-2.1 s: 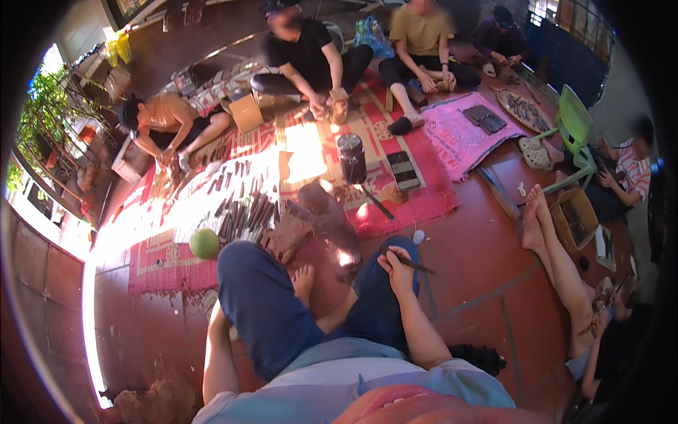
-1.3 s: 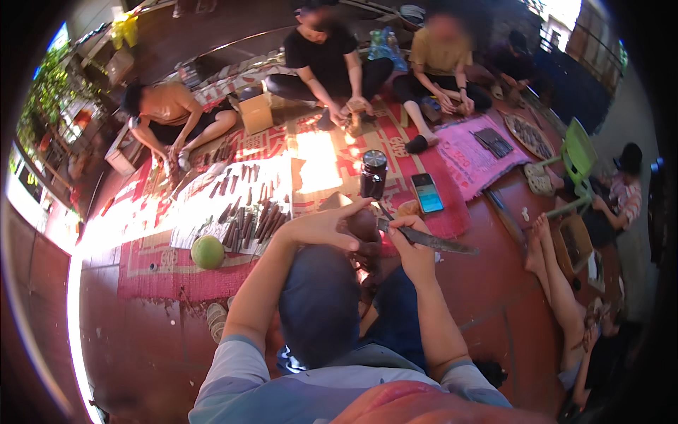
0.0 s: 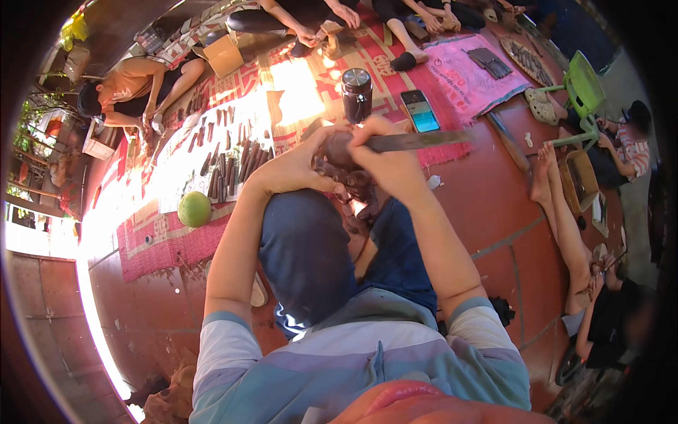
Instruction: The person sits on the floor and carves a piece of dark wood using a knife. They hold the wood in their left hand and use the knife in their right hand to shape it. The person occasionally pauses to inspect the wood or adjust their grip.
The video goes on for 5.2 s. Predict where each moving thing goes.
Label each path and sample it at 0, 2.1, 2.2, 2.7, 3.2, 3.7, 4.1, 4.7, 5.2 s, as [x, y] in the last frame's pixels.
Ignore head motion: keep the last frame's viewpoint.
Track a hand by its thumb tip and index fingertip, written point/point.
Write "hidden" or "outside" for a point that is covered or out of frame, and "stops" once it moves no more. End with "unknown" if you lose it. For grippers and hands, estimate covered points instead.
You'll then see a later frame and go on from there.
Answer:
long flat steel carving knife: [413, 141] [437, 240] [439, 244] [439, 244] [440, 242] [469, 119] [406, 90] [395, 102] [437, 91]
dark wooden figurine: [346, 175] [340, 166] [344, 161] [363, 162] [360, 171] [368, 174] [366, 177] [367, 180] [362, 177]
left hand: [343, 190]/[351, 131] [338, 143]/[343, 123] [343, 132]/[344, 115] [357, 160]/[380, 124] [349, 175]/[361, 130] [359, 185]/[364, 147] [357, 189]/[366, 153] [358, 191]/[364, 146] [349, 184]/[358, 140]
right hand: [358, 146]/[360, 144] [409, 239]/[411, 232] [410, 241]/[412, 235] [415, 238]/[413, 232] [422, 236]/[414, 231] [424, 131]/[428, 123] [368, 131]/[372, 124] [361, 133]/[366, 127] [391, 120]/[396, 116]

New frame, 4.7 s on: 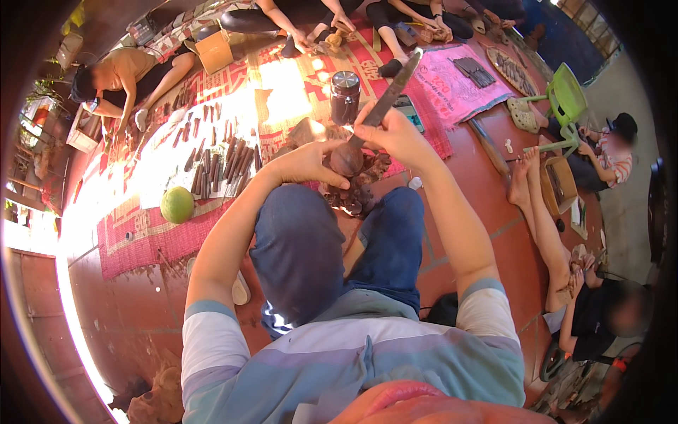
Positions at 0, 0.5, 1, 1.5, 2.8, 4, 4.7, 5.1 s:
long flat steel carving knife: [387, 100] [425, 93] [422, 236] [416, 227] [417, 226] [428, 239] [434, 238] [451, 218]
dark wooden figurine: [352, 177] [350, 173] [345, 179] [345, 178] [338, 174] [343, 172] [337, 182] [350, 175]
left hand: [345, 185]/[352, 143] [336, 178]/[345, 137] [378, 153]/[386, 129] [375, 151]/[380, 128] [333, 144]/[341, 127] [280, 207]/[303, 213] [338, 168]/[348, 131] [354, 176]/[362, 141]
right hand: [353, 127]/[357, 122] [380, 118]/[385, 114] [401, 235]/[400, 232] [397, 227]/[395, 223] [397, 227]/[395, 223] [412, 233]/[413, 230] [421, 230]/[419, 228] [428, 210]/[427, 207]

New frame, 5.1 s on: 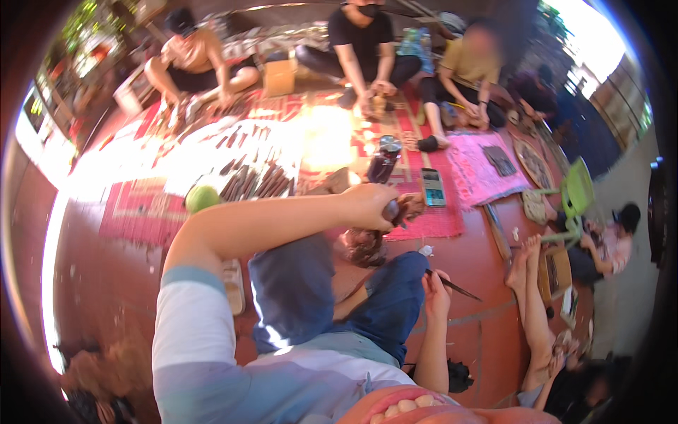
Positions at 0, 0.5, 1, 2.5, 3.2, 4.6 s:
long flat steel carving knife: [452, 285] [413, 292] [469, 274] [420, 156] [410, 154] [417, 155]
left hand: [383, 228]/[395, 201] [377, 222]/[390, 200] [383, 207]/[383, 192] [375, 230]/[382, 205] [377, 227]/[388, 207] [377, 235]/[385, 208]
right hand: [433, 275]/[433, 272] [410, 274]/[408, 275] [460, 250]/[462, 250] [389, 191]/[388, 188] [386, 191]/[386, 186] [391, 194]/[393, 191]

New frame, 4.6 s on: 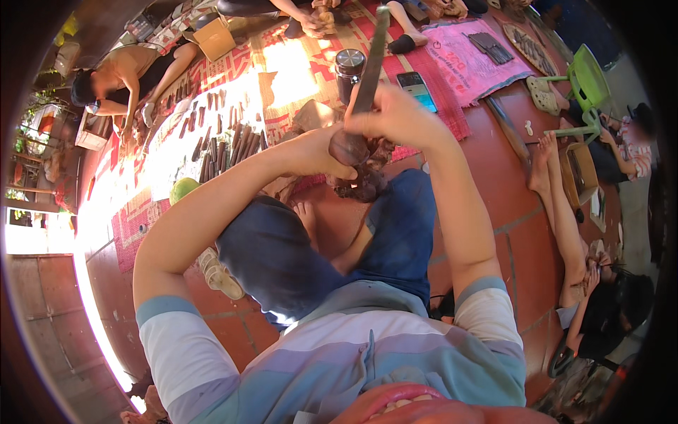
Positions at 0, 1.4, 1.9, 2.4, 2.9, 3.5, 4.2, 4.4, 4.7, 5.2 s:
long flat steel carving knife: [371, 69] [439, 193] [435, 194] [435, 194] [437, 189] [436, 192] [435, 193] [435, 197] [433, 194] [426, 190]
dark wooden figurine: [357, 164] [364, 172] [363, 175] [357, 173] [355, 168] [354, 171] [353, 169] [352, 176] [353, 174] [371, 174]
left hand: [351, 181]/[357, 141] [353, 122]/[359, 140] [353, 122]/[360, 143] [357, 124]/[363, 143] [355, 125]/[361, 141] [357, 126]/[362, 143] [359, 126]/[365, 144] [359, 130]/[365, 145] [356, 128]/[361, 142] [340, 124]/[350, 133]
right hand: [350, 129]/[353, 123] [409, 187]/[409, 185] [411, 190]/[411, 186] [413, 190]/[413, 187] [413, 186]/[412, 183] [414, 188]/[413, 186] [415, 189]/[415, 186] [414, 192]/[414, 188] [414, 190]/[413, 186] [409, 187]/[408, 183]

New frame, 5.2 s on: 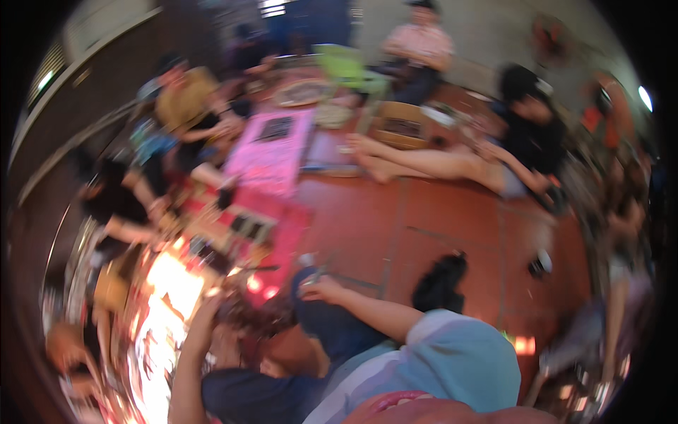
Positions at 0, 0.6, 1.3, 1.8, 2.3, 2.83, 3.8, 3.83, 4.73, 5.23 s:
long flat steel carving knife: [316, 276] [321, 272] [321, 272] [318, 270] [327, 273] [333, 271] [333, 266] [330, 269] [337, 277] [334, 281]
left hand: [214, 302]/[226, 300] [203, 293]/[213, 287] [206, 296]/[219, 290] [198, 306]/[212, 301] [195, 305]/[210, 300] [221, 382]/[237, 373] [209, 310]/[189, 279] [216, 306]/[196, 273] [230, 317]/[215, 287] [225, 318]/[217, 288]
right hand: [304, 287]/[302, 285] [303, 281]/[301, 280] [302, 285]/[299, 285] [299, 287]/[296, 288] [304, 288]/[301, 286] [315, 280]/[312, 280] [311, 286]/[311, 283] [311, 289]/[313, 287] [318, 294]/[317, 290] [318, 295]/[316, 291]

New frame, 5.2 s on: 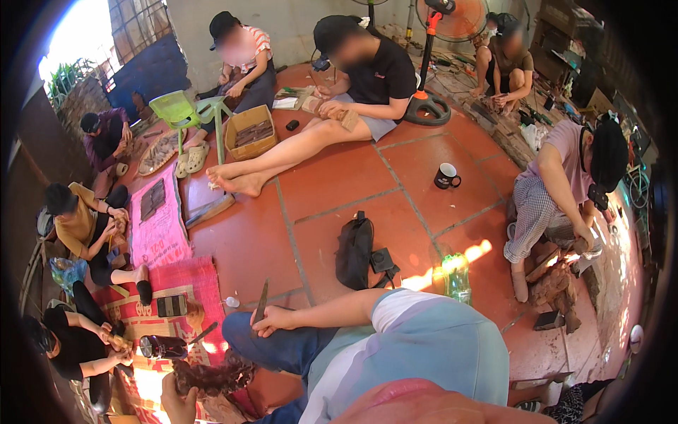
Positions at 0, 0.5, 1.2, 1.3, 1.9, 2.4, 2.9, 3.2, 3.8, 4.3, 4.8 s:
long flat steel carving knife: [261, 307] [261, 304] [163, 338] [160, 345] [156, 348] [150, 336] [146, 346] [142, 352] stops
left hand: [194, 391]/[173, 371] [198, 388]/[179, 364] [206, 380]/[182, 368] [205, 380]/[181, 368] [209, 381]/[183, 369] [209, 383]/[184, 371] [208, 382]/[183, 371] [210, 382]/[189, 373] stops
right hand: [255, 327]/[253, 325] [255, 325]/[251, 322] [179, 371]/[172, 368] [181, 375]/[176, 372] [173, 373]/[169, 367] [170, 372]/[167, 364] [165, 373]/[159, 366] [166, 379]/[162, 370] stops

